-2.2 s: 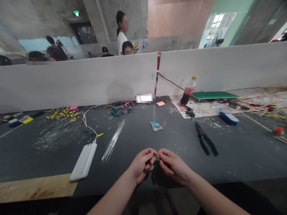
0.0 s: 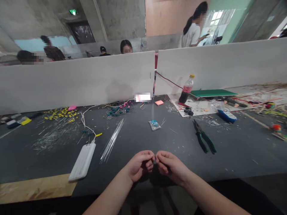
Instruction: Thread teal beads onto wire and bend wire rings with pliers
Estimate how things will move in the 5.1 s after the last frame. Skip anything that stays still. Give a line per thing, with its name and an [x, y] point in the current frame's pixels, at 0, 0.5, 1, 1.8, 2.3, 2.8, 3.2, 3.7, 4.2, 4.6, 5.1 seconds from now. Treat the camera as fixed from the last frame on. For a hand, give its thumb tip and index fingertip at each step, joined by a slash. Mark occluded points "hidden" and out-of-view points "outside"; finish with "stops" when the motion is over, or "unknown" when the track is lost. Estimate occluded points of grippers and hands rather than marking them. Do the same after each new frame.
thin silver wire: [155, 156] [154, 156] [156, 154] [152, 140] [156, 158] [148, 162] [153, 142] [155, 143] [154, 149] [154, 148] [152, 147]
left hand: [155, 156]/[154, 161] [155, 156]/[153, 161] [154, 152]/[155, 156] [146, 145]/[148, 146] [154, 154]/[155, 147] [147, 143]/[149, 154] [147, 145]/[148, 143] [148, 161]/[156, 159] [156, 168]/[157, 159] [154, 165]/[156, 160] [156, 167]/[162, 157]
right hand: [158, 154]/[158, 162] [158, 156]/[157, 162] [160, 152]/[159, 155] [160, 154]/[159, 158] [152, 167]/[149, 168] [154, 172]/[150, 172] [158, 166]/[152, 164] [158, 166]/[157, 170] [155, 175]/[158, 173] [155, 171]/[160, 168] [155, 166]/[163, 170]

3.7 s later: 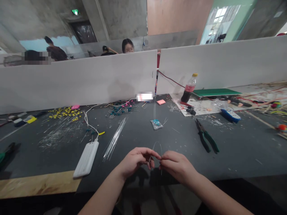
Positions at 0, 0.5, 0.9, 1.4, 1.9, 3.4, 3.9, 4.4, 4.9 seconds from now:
thin silver wire: [157, 142] [157, 148] [156, 146] [154, 146] [153, 145] [159, 146] [160, 144] [158, 154] [159, 163]
left hand: [151, 159]/[159, 157] [158, 166]/[159, 158] [156, 163]/[159, 158] [158, 165]/[164, 156] [160, 160]/[158, 157] [159, 154]/[157, 153] [159, 158]/[156, 155] [161, 166]/[158, 141] [159, 167]/[159, 153]
right hand: [161, 164]/[159, 169] [157, 173]/[161, 171] [158, 169]/[163, 167] [158, 164]/[165, 169] [158, 168]/[162, 155] [169, 149]/[168, 153] [165, 155]/[163, 152] [161, 156]/[158, 157] [161, 154]/[160, 157]

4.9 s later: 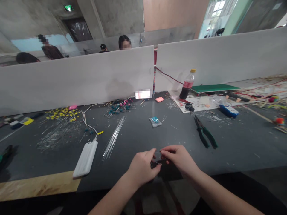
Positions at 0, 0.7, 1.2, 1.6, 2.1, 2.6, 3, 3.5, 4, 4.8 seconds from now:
thin silver wire: [158, 161] [158, 163] [158, 162] [159, 159] [158, 145] stops
left hand: [158, 165]/[158, 150] [158, 168]/[160, 149] [158, 167]/[158, 159] [155, 162]/[153, 143] [159, 153]/[158, 153] [156, 150]/[158, 151] [155, 149]/[159, 152] [156, 150]/[158, 154] [158, 154]/[158, 143] [160, 155]/[161, 154]
right hand: [160, 151]/[159, 155] [159, 164]/[161, 161] [159, 162]/[162, 162] [162, 153]/[166, 155] [161, 151]/[165, 154] [163, 150]/[161, 154] [164, 152]/[162, 158] [164, 156]/[163, 156] [162, 150]/[164, 151] [163, 151]/[164, 153]

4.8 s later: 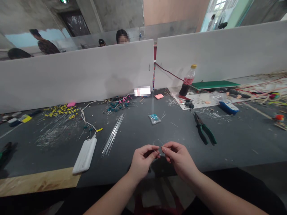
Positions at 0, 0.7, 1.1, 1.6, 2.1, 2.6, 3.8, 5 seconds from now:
thin silver wire: [158, 142] [158, 145] [158, 146] [158, 146] [158, 147] [158, 150] [158, 148] [157, 152]
left hand: [159, 152]/[160, 150] [158, 149]/[153, 148] [159, 150]/[152, 146] [159, 152]/[157, 150] [157, 149]/[155, 148] [152, 149]/[152, 147] [156, 158]/[158, 159] [154, 146]/[149, 148]

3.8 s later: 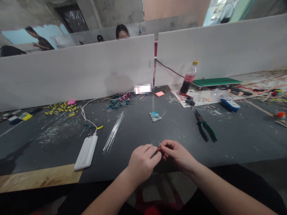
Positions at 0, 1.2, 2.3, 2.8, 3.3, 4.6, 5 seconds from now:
thin silver wire: [159, 145] [158, 149] [158, 147] [158, 151] [155, 150] [156, 154] [157, 154]
left hand: [157, 155]/[159, 156] [155, 143]/[150, 145] [159, 147]/[156, 145] [156, 147]/[155, 147] [153, 145]/[154, 147] [150, 148]/[153, 150] [148, 149]/[154, 150]
right hand: [160, 146]/[161, 151] [163, 143]/[164, 147] [161, 146]/[162, 152] [160, 146]/[162, 152] [158, 153]/[159, 159] [161, 145]/[163, 151] [162, 146]/[163, 151]

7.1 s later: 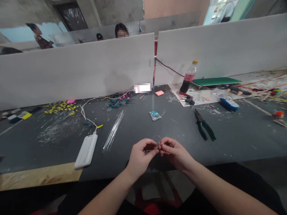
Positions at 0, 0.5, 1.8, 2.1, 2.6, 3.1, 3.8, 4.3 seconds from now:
thin silver wire: [157, 138] [158, 139] [156, 151] [156, 151] [154, 151] [156, 151] stops
left hand: [158, 150]/[157, 146] [159, 152]/[158, 149] [157, 157]/[161, 152] [155, 158]/[161, 152] [157, 159]/[162, 148] [157, 159]/[154, 134] [157, 155]/[163, 153] [159, 153]/[161, 152]
right hand: [162, 146]/[162, 146] [162, 148]/[163, 147] [158, 148]/[160, 151] [158, 148]/[160, 151] [157, 155]/[156, 150] [157, 154]/[159, 146] [159, 156]/[155, 154] [163, 158]/[161, 158]

